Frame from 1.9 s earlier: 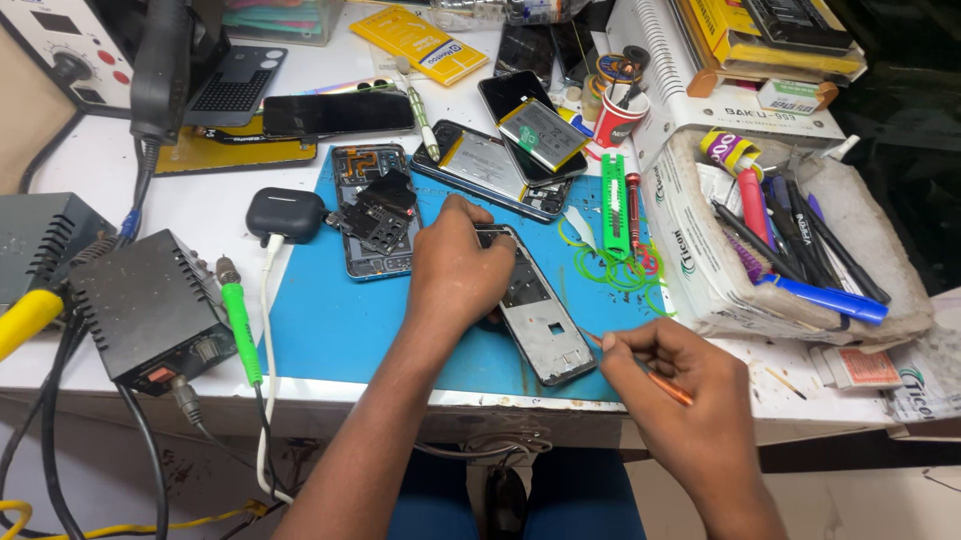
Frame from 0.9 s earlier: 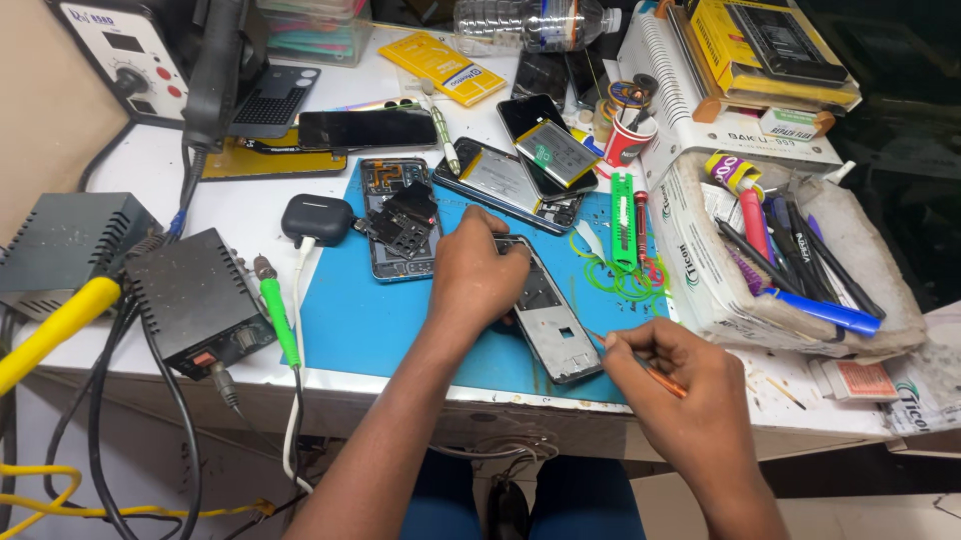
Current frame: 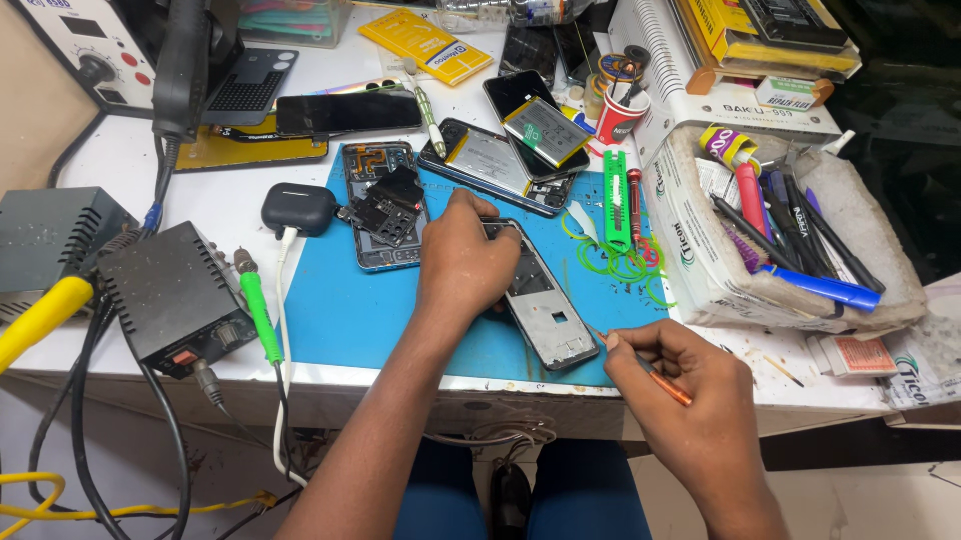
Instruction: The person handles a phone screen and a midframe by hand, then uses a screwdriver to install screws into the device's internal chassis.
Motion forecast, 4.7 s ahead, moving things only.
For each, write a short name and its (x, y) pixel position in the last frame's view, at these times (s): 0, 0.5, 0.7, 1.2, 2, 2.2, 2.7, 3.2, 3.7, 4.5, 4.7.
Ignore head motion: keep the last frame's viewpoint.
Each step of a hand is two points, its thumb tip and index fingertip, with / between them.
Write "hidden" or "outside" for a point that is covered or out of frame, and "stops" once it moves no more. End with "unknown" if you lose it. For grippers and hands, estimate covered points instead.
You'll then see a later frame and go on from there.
black and copper precision screwdriver: (643, 368) (630, 358) (617, 332) (627, 337) (638, 288) (630, 277) (632, 286) (660, 332) (646, 327) (655, 369) (654, 369)
right hand: (613, 347)/(614, 350) (604, 337)/(606, 337) (590, 319)/(594, 318) (598, 322)/(596, 310) (605, 298)/(603, 289) (600, 289)/(596, 281) (601, 293)/(595, 289) (627, 337)/(622, 334) (613, 331)/(610, 320) (616, 352)/(618, 342) (613, 352)/(617, 343)

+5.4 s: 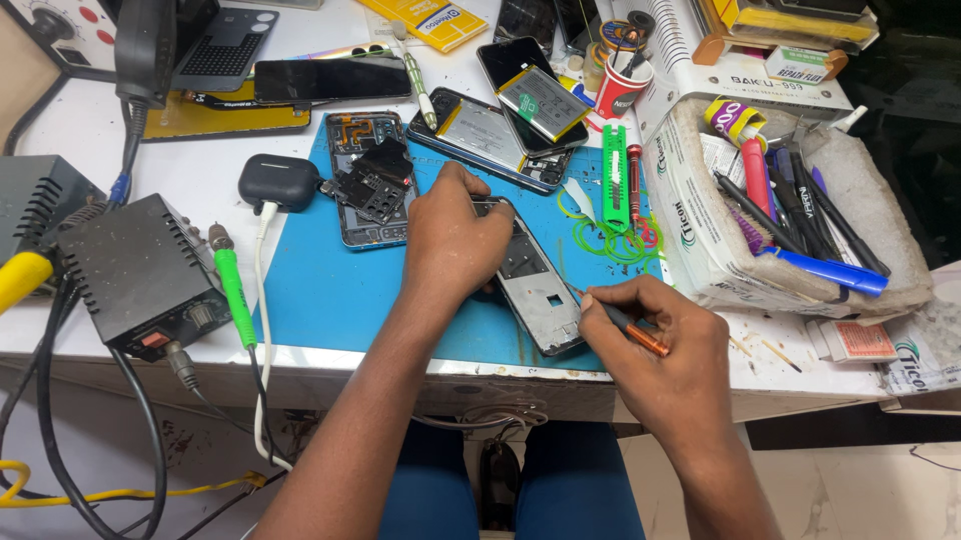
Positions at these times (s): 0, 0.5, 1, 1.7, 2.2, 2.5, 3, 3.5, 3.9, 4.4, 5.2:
black and copper precision screwdriver: (619, 320) (625, 334) (616, 313) (610, 307) (612, 313) (613, 305) (608, 299) (613, 301) (609, 306) stops
right hand: (588, 307)/(595, 299) (591, 322)/(601, 310) (588, 306)/(592, 296) (583, 302)/(588, 289) (585, 307)/(589, 294) (584, 299)/(586, 287) stops

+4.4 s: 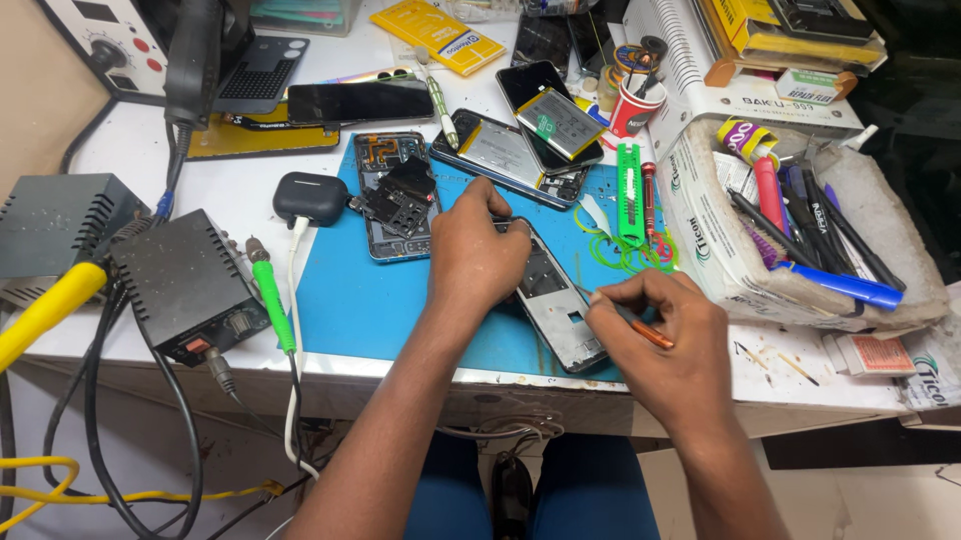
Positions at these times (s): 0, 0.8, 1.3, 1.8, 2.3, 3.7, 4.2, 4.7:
silver and black phone midframe: (550, 294) (549, 293) (548, 296) (547, 295) (548, 295) (551, 295) (556, 302) (560, 317)
left hand: (518, 224)/(500, 217) (517, 226)/(500, 220) (516, 225)/(499, 217) (518, 228)/(501, 219) (516, 227)/(501, 220) (522, 226)/(506, 222) (528, 231)/(508, 228) (528, 240)/(512, 243)

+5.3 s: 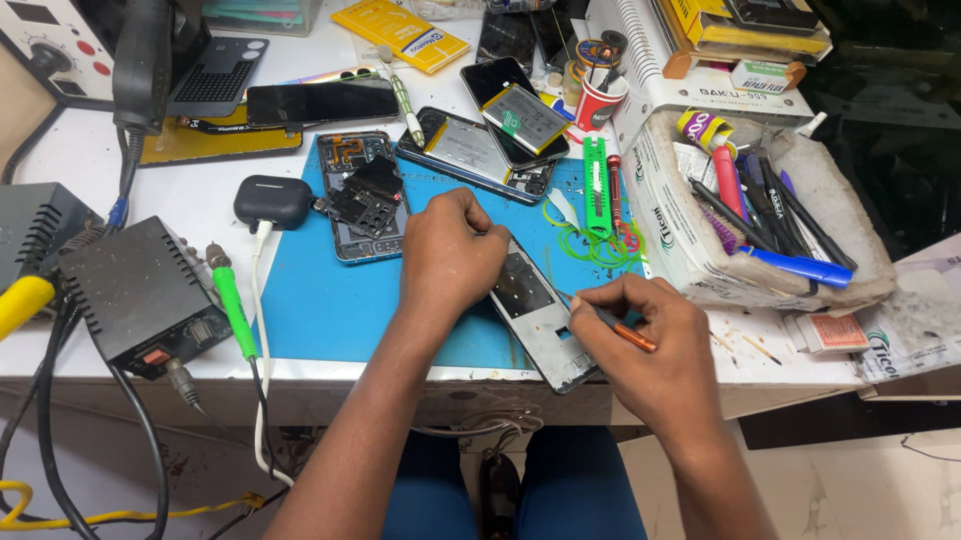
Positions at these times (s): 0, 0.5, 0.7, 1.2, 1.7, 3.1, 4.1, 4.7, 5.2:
black and copper precision screwdriver: (607, 320) (591, 312) (610, 317) (597, 308) (595, 307) (598, 331) (625, 291) (605, 272) (606, 272)
right hand: (575, 314)/(582, 300) (567, 305)/(578, 292) (579, 310)/(586, 302) (568, 302)/(576, 294) (567, 299)/(576, 290) (572, 323)/(576, 299) (596, 301)/(591, 287) (583, 277)/(577, 275) (584, 278)/(577, 275)

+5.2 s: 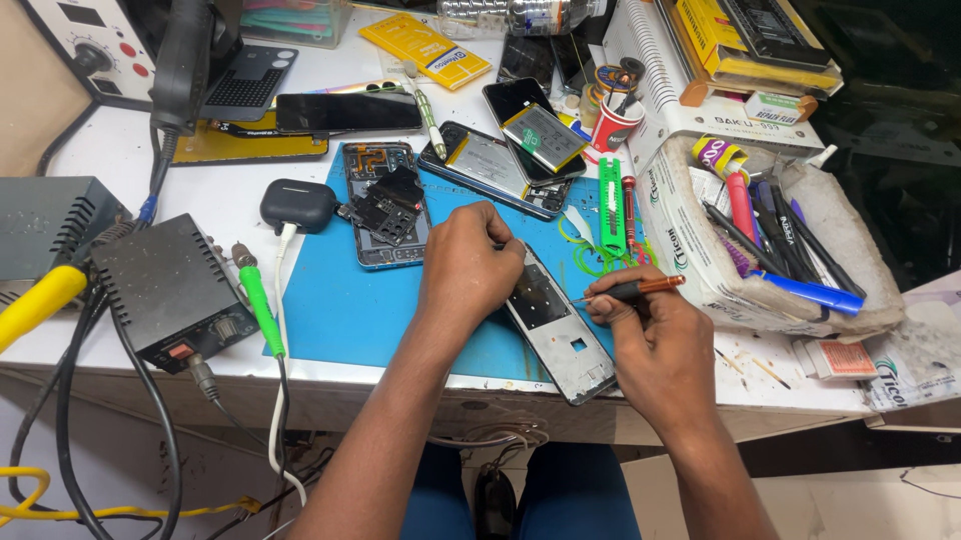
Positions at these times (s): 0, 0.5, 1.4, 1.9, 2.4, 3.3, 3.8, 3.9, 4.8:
black and copper precision screwdriver: (628, 289) (632, 291) (625, 285) (618, 255) (627, 343) (603, 332) (593, 323) (591, 319) (595, 304)
right hand: (606, 294)/(598, 291) (605, 299)/(601, 294) (598, 289)/(596, 285) (596, 256)/(591, 252) (600, 330)/(604, 315) (580, 324)/(587, 308) (574, 319)/(577, 299) (570, 316)/(574, 295) (574, 301)/(577, 284)

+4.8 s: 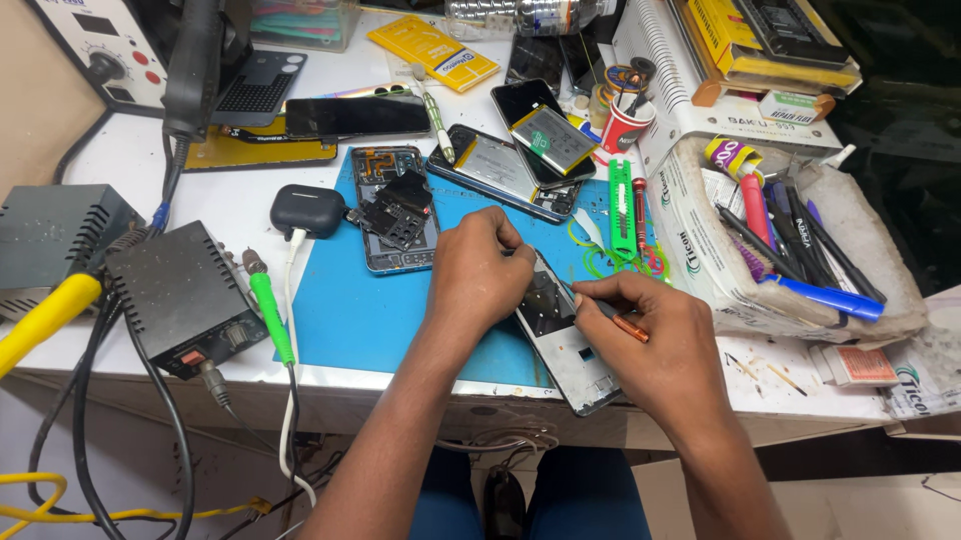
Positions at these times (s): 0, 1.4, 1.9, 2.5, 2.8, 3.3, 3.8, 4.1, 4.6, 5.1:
black and copper precision screwdriver: (605, 310) (602, 297) (595, 300) (604, 304) (593, 288) (595, 295) (591, 295) (596, 305) stops
right hand: (584, 308)/(586, 290) (583, 295)/(583, 279) (573, 295)/(578, 279) (582, 303)/(583, 283) (574, 288)/(579, 272) (574, 289)/(582, 281) (573, 286)/(584, 279) (577, 290)/(586, 284) (569, 292)/(580, 283) (573, 299)/(583, 286)

